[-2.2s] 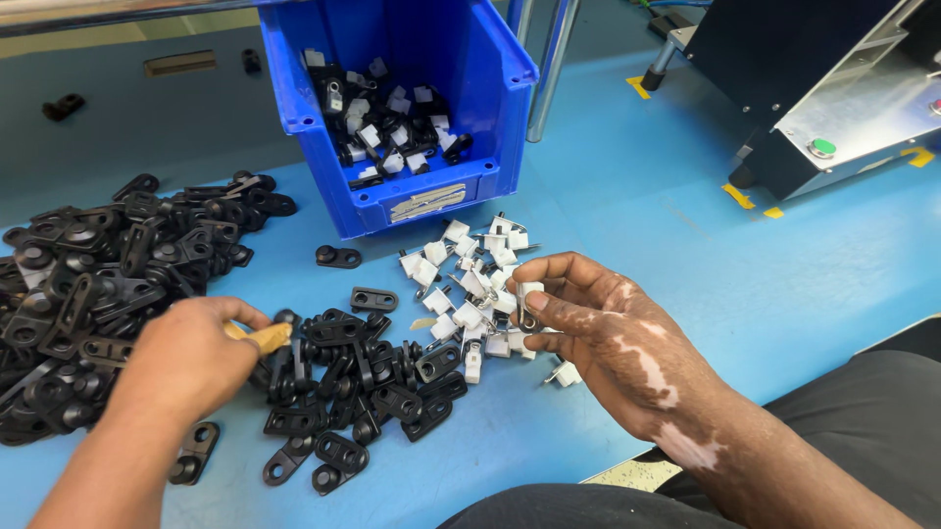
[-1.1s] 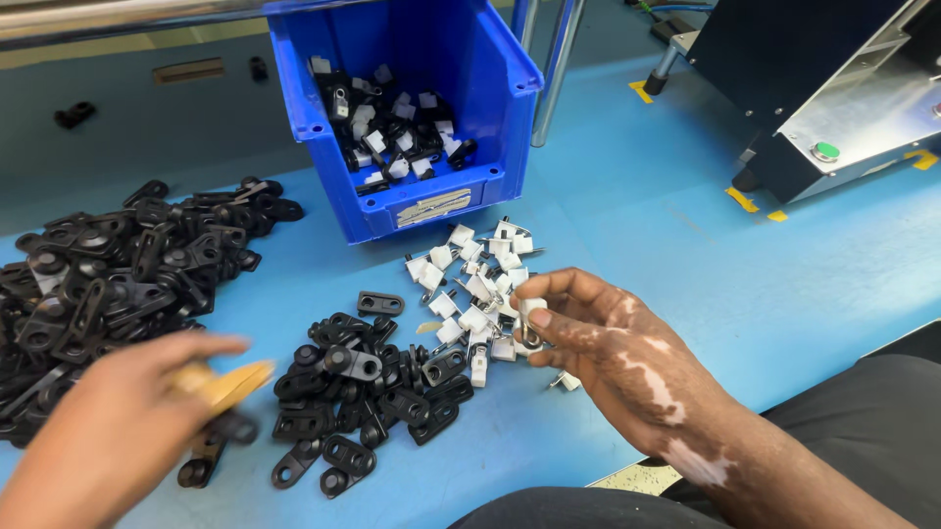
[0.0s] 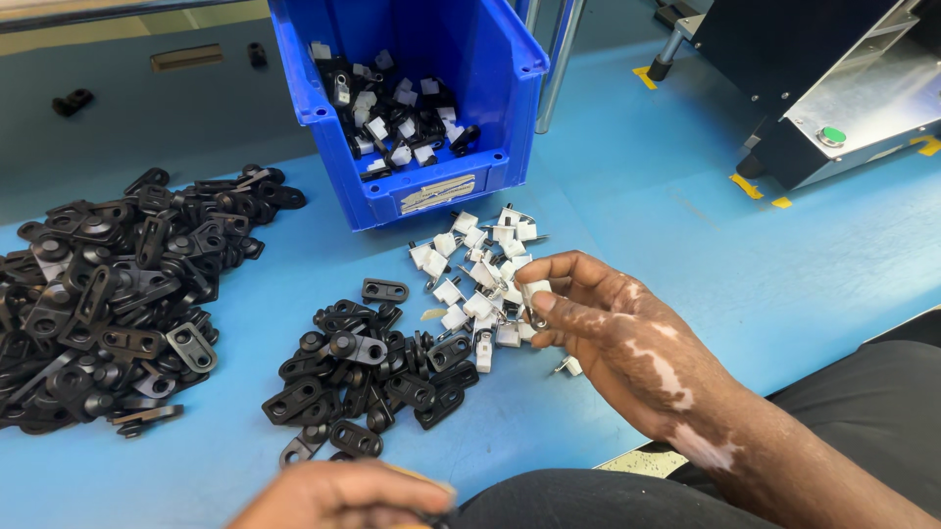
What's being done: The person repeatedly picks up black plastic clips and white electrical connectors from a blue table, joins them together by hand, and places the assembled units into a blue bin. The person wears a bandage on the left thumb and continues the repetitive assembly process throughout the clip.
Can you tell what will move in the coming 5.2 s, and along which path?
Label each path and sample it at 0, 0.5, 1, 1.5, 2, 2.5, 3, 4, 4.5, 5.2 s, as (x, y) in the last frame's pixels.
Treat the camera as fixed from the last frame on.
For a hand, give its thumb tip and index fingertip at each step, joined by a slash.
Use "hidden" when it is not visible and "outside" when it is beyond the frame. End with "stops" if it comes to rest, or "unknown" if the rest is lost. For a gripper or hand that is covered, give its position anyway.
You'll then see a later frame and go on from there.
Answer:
white connector with metal tab: (537, 295) (495, 292) (473, 295) (500, 253) (546, 241) (570, 222) (563, 220) (519, 235) (523, 259) (393, 33)
black plastic clip: (438, 519) (422, 359) (413, 302) (484, 280) (509, 297) (502, 270) (494, 241) (482, 222) (541, 234) (386, 53)
left hand: (400, 526)/(426, 480) (379, 345)/(412, 328) (384, 303)/(441, 309) (477, 313)/(469, 261) (482, 276)/(491, 225) (506, 245)/(494, 215) (439, 200)/(433, 201) (459, 184)/(436, 145) (479, 207)/(501, 186) (351, 329)/(350, 303)
right hand: (539, 299)/(525, 287) (500, 313)/(494, 285) (486, 313)/(461, 275) (506, 281)/(488, 239) (532, 287)/(567, 217) (556, 284)/(600, 206) (501, 254)/(539, 171) (500, 288)/(536, 205) (486, 330)/(561, 234) (491, 174)/(507, 124)

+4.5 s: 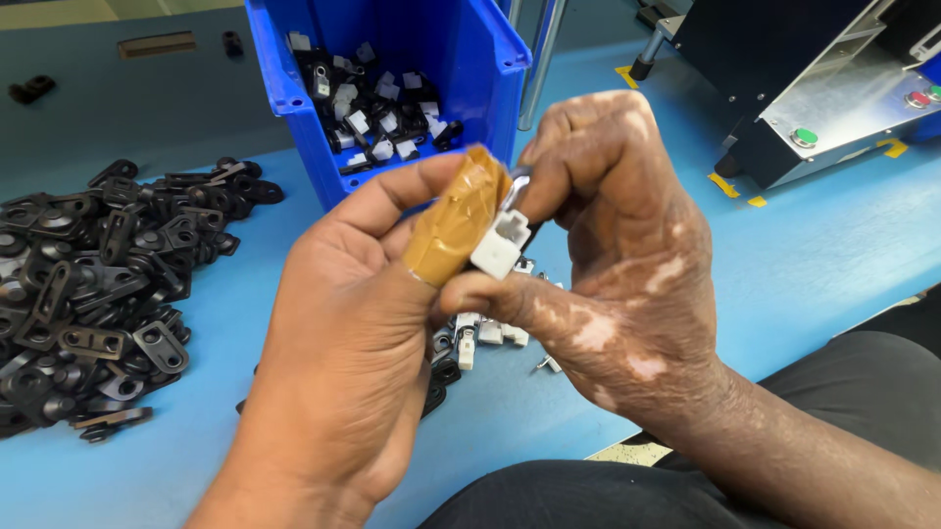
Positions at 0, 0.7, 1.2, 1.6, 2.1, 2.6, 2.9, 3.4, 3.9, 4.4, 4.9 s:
white connector with metal tab: (500, 245) (368, 14) hidden hidden hidden hidden hidden hidden hidden hidden hidden
black plastic clip: (518, 220) (360, 35) hidden hidden hidden hidden hidden hidden hidden hidden hidden
black plastic clip: hidden hidden (296, 313) (385, 290) (364, 298) (407, 277) (412, 255) (432, 230) (399, 222) (451, 195) (459, 241)
white connector with metal tab: hidden hidden hidden hidden (419, 248) (450, 226) (466, 207) (479, 188) (458, 196) (461, 164) (486, 189)
left hand: (454, 191)/(478, 172) (328, 323)/(327, 296) (291, 349)/(292, 309) (336, 281)/(347, 248) (334, 281)/(352, 259) (377, 252)/(390, 232) (380, 249)/(394, 220) (397, 221)/(433, 219) (379, 222)/(420, 233) (428, 217)/(427, 158) (428, 204)/(443, 182)
right hand: (460, 318)/(538, 220) (470, 163)/(486, 112) (414, 306)/(417, 264) (437, 290)/(431, 255) (439, 258)/(406, 231) (442, 227)/(434, 218) (462, 207)/(448, 207) (478, 207)/(465, 173) (472, 214)/(450, 177) (449, 177)/(440, 152) (461, 230)/(498, 156)

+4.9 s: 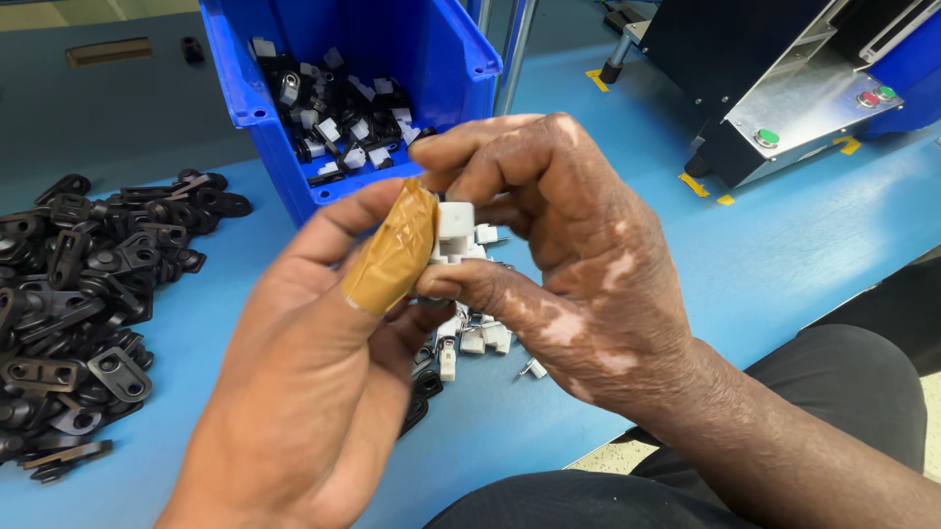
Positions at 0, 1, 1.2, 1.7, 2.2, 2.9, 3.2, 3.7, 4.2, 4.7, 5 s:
black plastic clip: (426, 287) (434, 261) (453, 287) (433, 292) (400, 258) (443, 304) (488, 409) hidden hidden hidden hidden
white connector with metal tab: (454, 229) (482, 233) (481, 268) (521, 282) (434, 281) (455, 345) (494, 425) hidden hidden hidden hidden
black plastic clip: hidden hidden hidden hidden hidden hidden hidden (218, 443) (276, 313) (327, 261) (388, 289)
white connector with metal tab: hidden hidden hidden hidden hidden hidden hidden hidden (416, 247) (369, 263) (380, 241)
left hand: (391, 247)/(410, 215) (392, 223)/(392, 215) (418, 262)/(420, 245) (379, 244)/(375, 223) (374, 201)/(342, 159) (388, 292)/(397, 257) (346, 385)/(352, 340) (195, 483)/(189, 441) (183, 346)/(214, 316) (296, 276)/(359, 273) (360, 303)/(357, 223)
right hand: (427, 281)/(465, 198) (462, 302)/(520, 210) (440, 323)/(505, 220) (425, 318)/(447, 262) (414, 338)/(437, 250) (418, 435)/(498, 308) (518, 471)/(510, 423) (429, 335)/(420, 297) (421, 259)/(405, 235) (393, 281)/(378, 236) (383, 263)/(374, 224)

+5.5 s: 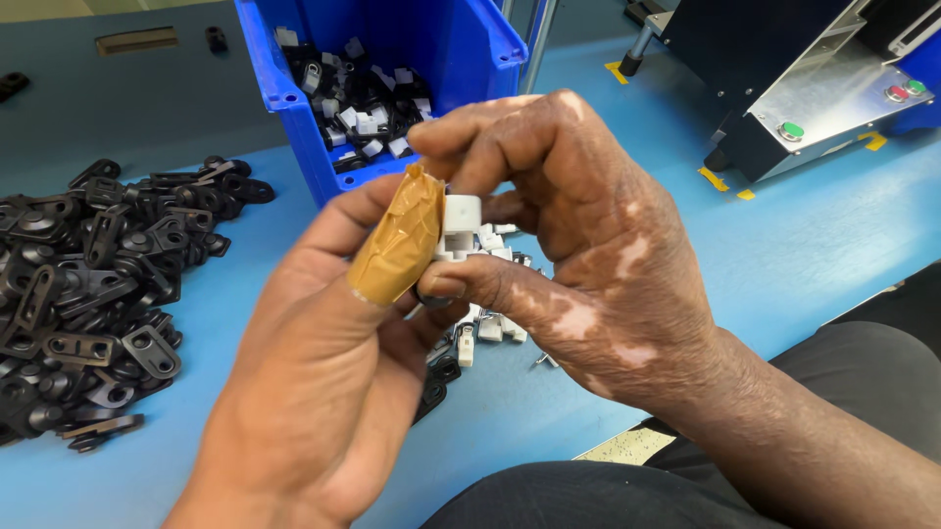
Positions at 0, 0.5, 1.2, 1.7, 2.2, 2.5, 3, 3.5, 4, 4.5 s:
black plastic clip: (435, 287) (454, 245) (472, 177) (505, 166) (513, 206) (530, 320) hidden hidden hidden hidden
white connector with metal tab: (460, 223) (491, 210) (571, 169) (542, 203) (525, 248) (524, 341) hidden hidden hidden hidden
black plastic clip: hidden hidden hidden hidden hidden hidden (380, 295) (406, 269) (420, 246) (420, 264)
white connector with metal tab: hidden hidden hidden hidden hidden hidden hidden (468, 215) (474, 228) (465, 248)
left hand: (392, 216)/(413, 188) (423, 210)/(410, 194) (431, 165)/(406, 133) (465, 160)/(437, 114) (476, 163)/(463, 137) (464, 286)/(447, 248) (370, 288)/(356, 263) (357, 272)/(378, 252) (399, 258)/(440, 269) (401, 253)/(446, 258)
right hand: (434, 274)/(469, 180) (442, 250)/(519, 172) (492, 197)/(521, 159) (521, 263)/(555, 192) (484, 334)/(568, 209) (484, 382)/(500, 298) (454, 260)/(458, 224) (471, 231)/(456, 204) (485, 245)/(479, 204) (488, 253)/(464, 216)

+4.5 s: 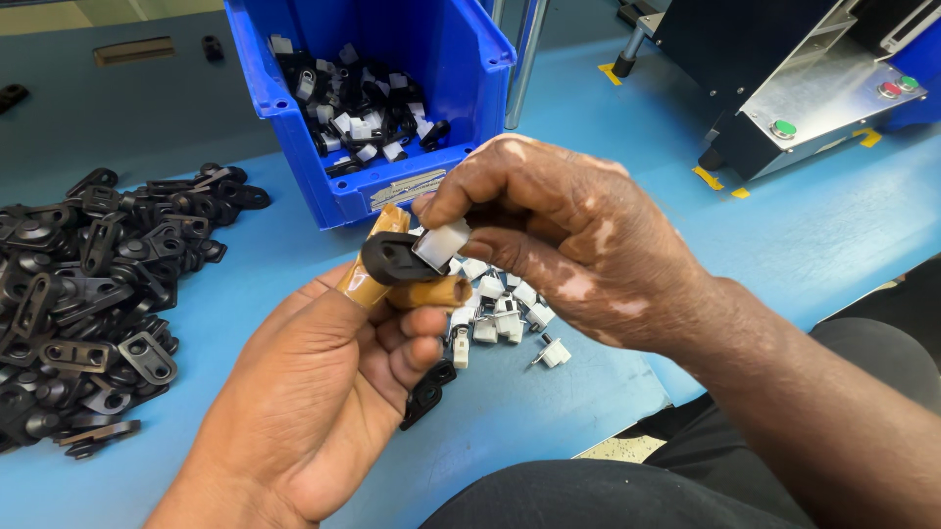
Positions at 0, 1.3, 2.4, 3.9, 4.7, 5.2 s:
black plastic clip: (400, 260) (453, 229) (495, 168) (459, 167) hidden hidden
white connector with metal tab: (441, 242) (493, 190) (568, 167) (477, 157) hidden hidden
left hand: (381, 250)/(428, 255) (423, 185)/(420, 168) (462, 152)/(452, 127) (381, 299)/(362, 288) (309, 267)/(335, 259) (319, 266)/(343, 257)
right hand: (464, 247)/(439, 211) (475, 240)/(516, 157) (523, 217)/(529, 161) (508, 230)/(514, 169) (438, 271)/(431, 246) (417, 242)/(412, 230)

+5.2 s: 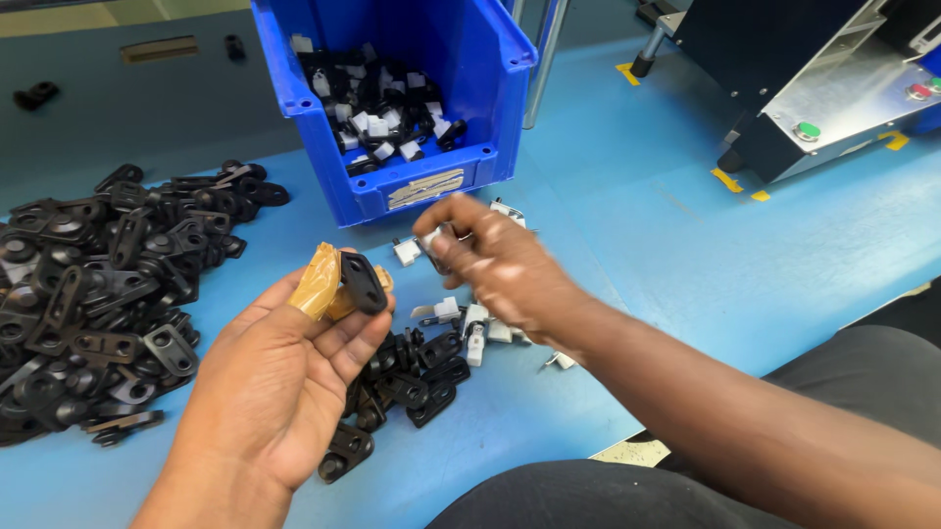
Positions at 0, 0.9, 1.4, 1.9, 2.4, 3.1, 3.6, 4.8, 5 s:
black plastic clip: (362, 282) (465, 225) (461, 263) (482, 244) (482, 248) (460, 245) (428, 280) hidden hidden
white connector with metal tab: (437, 242) (469, 175) (484, 222) (548, 224) (574, 225) (522, 288) (428, 326) hidden hidden
black plastic clip: hidden hidden hidden hidden hidden hidden hidden (361, 269) (372, 238)
white connector with metal tab: (445, 309) (445, 309) (445, 309) (445, 309) (445, 309) (445, 309) hidden (453, 279) (469, 226)
left hand: (330, 272)/(353, 262) (443, 221)/(424, 160) (445, 217)/(452, 199) (434, 213)/(444, 209) (454, 204)/(442, 181) (421, 267)/(394, 214) (372, 286)/(385, 248) (345, 288)/(355, 263) (362, 251)/(369, 208)
right hand: (425, 248)/(421, 235) (476, 204)/(470, 166) (461, 260)/(487, 196) (500, 269)/(524, 191) (512, 277)/(532, 210) (477, 318)/(504, 245) (393, 387)/(447, 287) (458, 289)/(446, 278) (463, 233)/(454, 226)

